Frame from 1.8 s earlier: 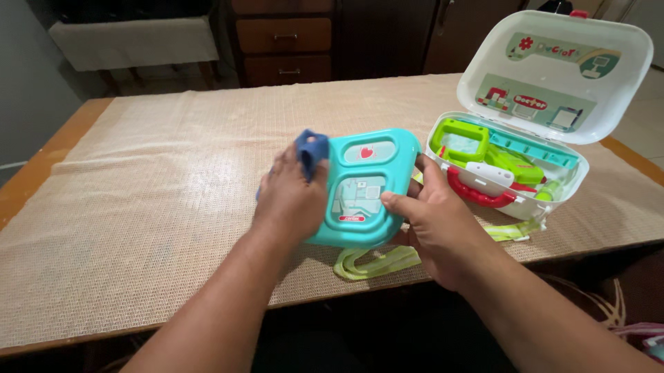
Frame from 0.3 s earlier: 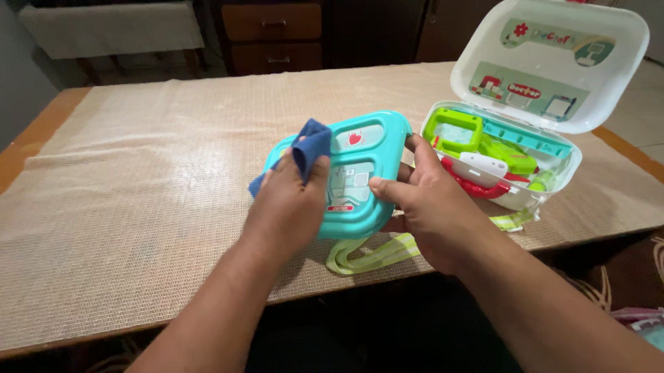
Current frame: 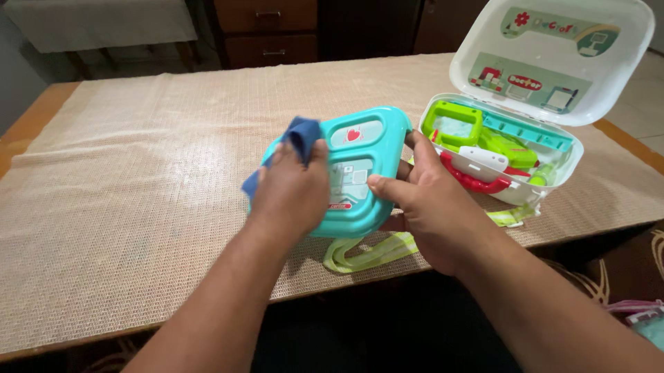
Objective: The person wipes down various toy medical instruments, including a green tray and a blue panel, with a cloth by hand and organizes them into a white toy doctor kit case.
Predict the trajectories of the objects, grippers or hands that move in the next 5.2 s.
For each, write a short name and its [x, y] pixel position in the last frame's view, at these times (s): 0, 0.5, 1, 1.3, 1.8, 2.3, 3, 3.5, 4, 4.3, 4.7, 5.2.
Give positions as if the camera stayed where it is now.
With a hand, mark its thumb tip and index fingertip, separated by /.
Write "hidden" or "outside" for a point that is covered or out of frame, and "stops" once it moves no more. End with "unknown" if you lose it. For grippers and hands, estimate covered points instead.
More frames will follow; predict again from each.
turquoise toy panel with stickers: [332, 174] [329, 173] [331, 173] [326, 172] [322, 171] [325, 179] [330, 185] [325, 189] [330, 185] [327, 185] [330, 177] [325, 169]
blue cloth: [295, 145] [310, 131] [351, 136] [342, 131] [358, 186] [340, 180] [279, 182] [271, 169] [292, 152] [281, 150] [280, 183] [307, 155]
left hand: [322, 142]/[297, 136] [327, 132]/[309, 128] [371, 152]/[366, 129] [369, 138]/[359, 117] [381, 226]/[393, 180] [369, 210]/[362, 171] [308, 187]/[285, 167] [293, 170]/[266, 161] [306, 150]/[294, 141] [290, 153]/[280, 155] [309, 186]/[277, 170] [340, 162]/[318, 138]
right hand: [372, 180]/[390, 128] [369, 176]/[381, 130] [368, 172]/[399, 136] [365, 167]/[366, 137] [395, 131]/[378, 144] [386, 151]/[372, 159] [380, 166]/[370, 165] [375, 169]/[374, 178] [378, 165]/[378, 172] [377, 167]/[368, 166] [372, 153]/[365, 153] [365, 141]/[364, 149]

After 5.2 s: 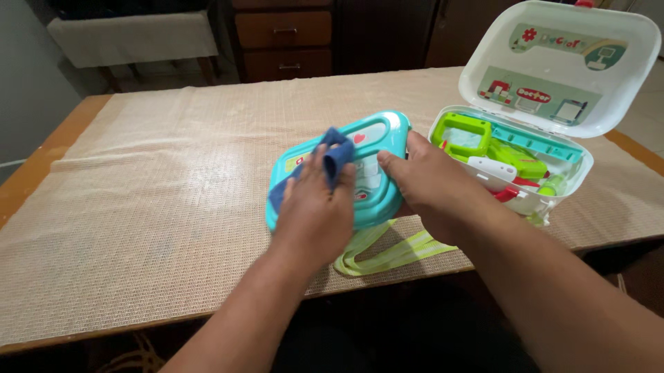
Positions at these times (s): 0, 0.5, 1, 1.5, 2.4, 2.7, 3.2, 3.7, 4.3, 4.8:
turquoise toy panel with stickers: [338, 174] [336, 173] [342, 180] [347, 195] [347, 207] [344, 208] [346, 207] [346, 207] [344, 208] [338, 203]
blue cloth: [322, 162] [311, 184] [358, 189] [301, 196] [329, 177] [324, 197] [315, 165] [298, 195] [308, 175] [290, 197]
left hand: [353, 168]/[332, 145] [330, 193]/[316, 166] [384, 221]/[381, 176] [323, 212]/[306, 190] [364, 190]/[347, 168] [361, 216]/[341, 190] [343, 167]/[329, 156] [331, 212]/[307, 185] [343, 187]/[327, 164] [312, 193]/[300, 199]
right hand: [376, 149]/[376, 156] [389, 139]/[369, 141] [401, 146]/[388, 153] [390, 187]/[413, 179] [367, 208]/[374, 176] [363, 209]/[368, 175] [363, 206]/[371, 174] [363, 205]/[372, 173] [363, 210]/[370, 176] [337, 194]/[355, 164]

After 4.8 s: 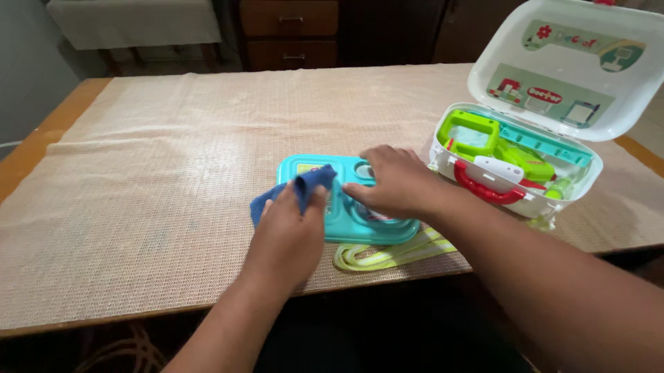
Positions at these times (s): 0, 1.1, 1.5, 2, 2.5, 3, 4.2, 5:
turquoise toy panel with stickers: [344, 199] [365, 151] [370, 152] [364, 138] [392, 113] [363, 135] [346, 167] [356, 169]
blue cloth: [297, 191] [305, 32] [290, 61] [306, 46] [313, 147] [265, 114] [355, 130] [331, 166]
left hand: [320, 187]/[307, 193] [330, 37]/[309, 9] [312, 66]/[315, 85] [335, 65]/[311, 39] [338, 167]/[321, 141] [281, 119]/[280, 133] [381, 152]/[366, 121] [350, 184]/[337, 156]
right hand: [344, 189]/[363, 159] [329, 86]/[351, 82] [367, 88]/[369, 89] [391, 77]/[391, 82] [457, 63]/[446, 68] [479, 66]/[439, 77] [415, 131]/[394, 142] [424, 135]/[400, 143]

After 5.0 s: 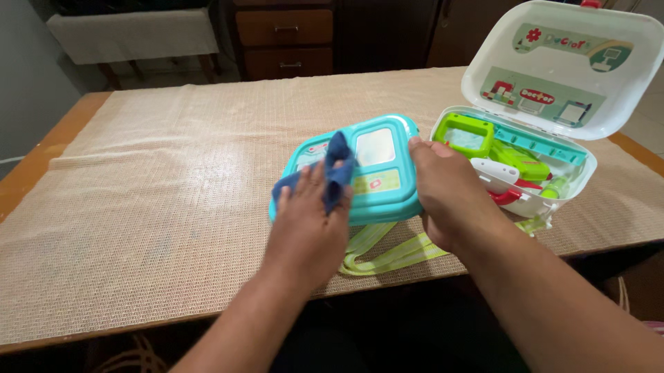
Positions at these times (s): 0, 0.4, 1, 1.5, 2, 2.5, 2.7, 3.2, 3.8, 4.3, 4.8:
turquoise toy panel with stickers: [351, 173] [352, 178] [350, 178] [348, 180] [350, 179] [353, 174] [369, 156] [458, 131] [510, 177] [524, 145] [516, 139]
blue cloth: [326, 171] [302, 180] [337, 163] [297, 164] [353, 156] [305, 163] [274, 167] [350, 176] stops
left hand: [345, 188]/[331, 161] [316, 192]/[296, 171] [353, 176]/[344, 159] [311, 174]/[291, 163] [366, 176]/[356, 152] [315, 174]/[293, 164] [282, 165]/[272, 177] [369, 125]/[357, 132] [506, 108]/[486, 121] [488, 89]/[486, 105] [475, 122]/[444, 135]
right hand: [416, 139]/[393, 147] [419, 144]/[396, 153] [416, 149]/[394, 159] [419, 156]/[399, 161] [415, 157]/[395, 161] [425, 148]/[404, 155] [449, 136]/[428, 142] [561, 121]/[529, 123] [604, 117]/[569, 126] [645, 110]/[585, 139] [612, 137]/[601, 144]

